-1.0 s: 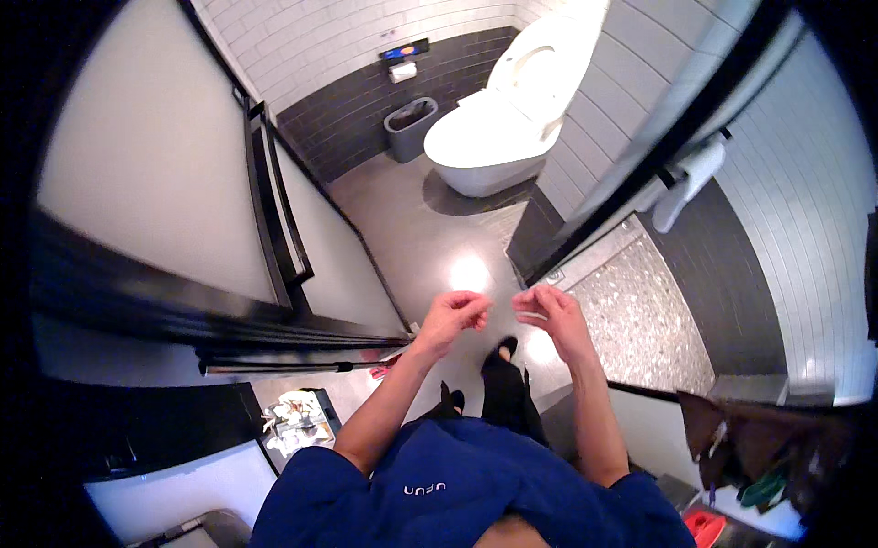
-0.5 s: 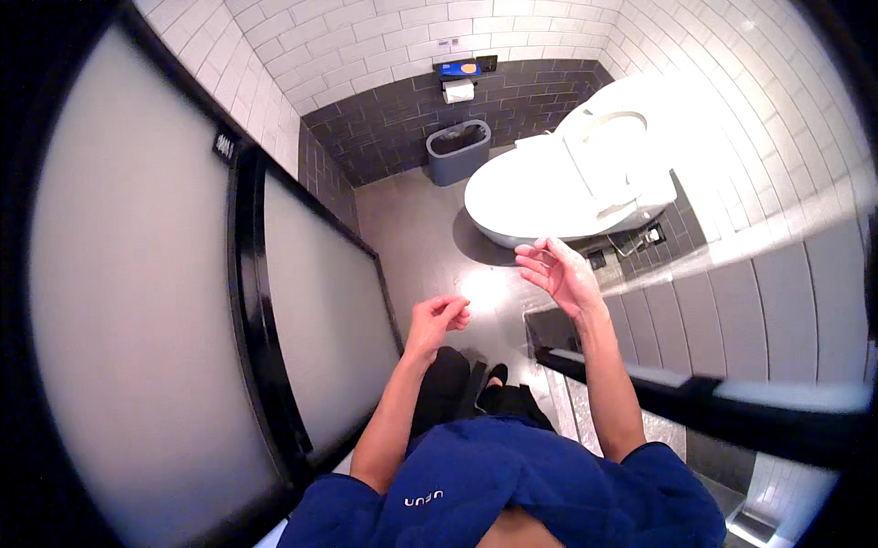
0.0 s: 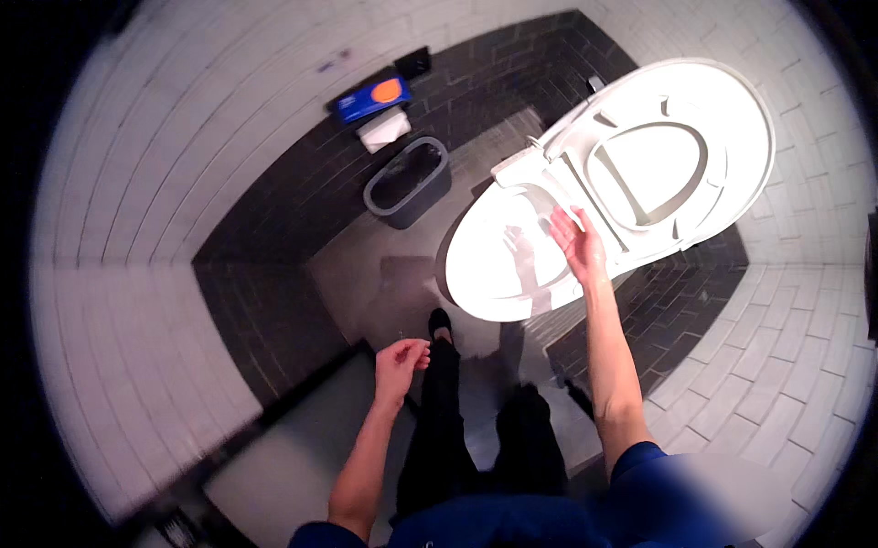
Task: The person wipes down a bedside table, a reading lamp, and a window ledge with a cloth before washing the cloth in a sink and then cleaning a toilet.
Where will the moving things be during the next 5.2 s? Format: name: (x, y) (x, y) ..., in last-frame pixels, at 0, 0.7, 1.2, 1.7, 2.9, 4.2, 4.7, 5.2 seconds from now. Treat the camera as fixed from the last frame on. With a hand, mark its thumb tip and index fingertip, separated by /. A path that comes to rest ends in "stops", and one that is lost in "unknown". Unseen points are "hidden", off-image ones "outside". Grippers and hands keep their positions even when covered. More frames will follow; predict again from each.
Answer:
left hand: (423, 344)/(429, 344) (510, 260)/(503, 264) (507, 256)/(502, 257) (503, 262)/(498, 255) (523, 248)/(520, 248) (484, 280)/(475, 246) (505, 271)/(488, 234) (487, 290)/(482, 250)
right hand: (583, 216)/(570, 215) (511, 279)/(505, 274) (531, 268)/(527, 266) (544, 245)/(531, 247) (546, 257)/(548, 259) (530, 270)/(532, 267) (519, 269)/(519, 270) (535, 259)/(529, 263)

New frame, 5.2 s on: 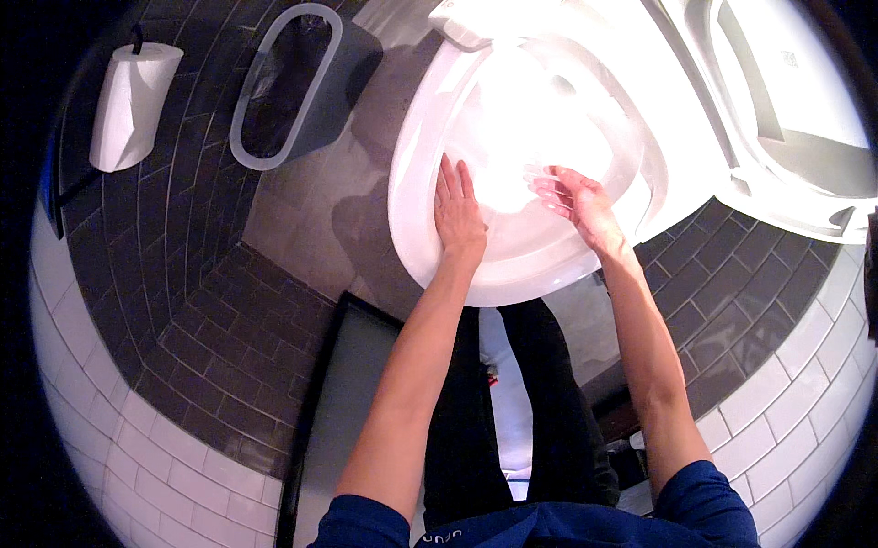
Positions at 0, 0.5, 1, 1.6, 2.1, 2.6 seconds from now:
left hand: (484, 224)/(460, 163) (496, 218)/(458, 160) (497, 257)/(490, 247) (455, 257)/(467, 246) (434, 203)/(455, 205) unknown
right hand: (561, 171)/(548, 173) (562, 157)/(532, 161) (543, 188)/(539, 181) (564, 168)/(558, 158) (584, 240)/(577, 230) (564, 419)/(559, 421)

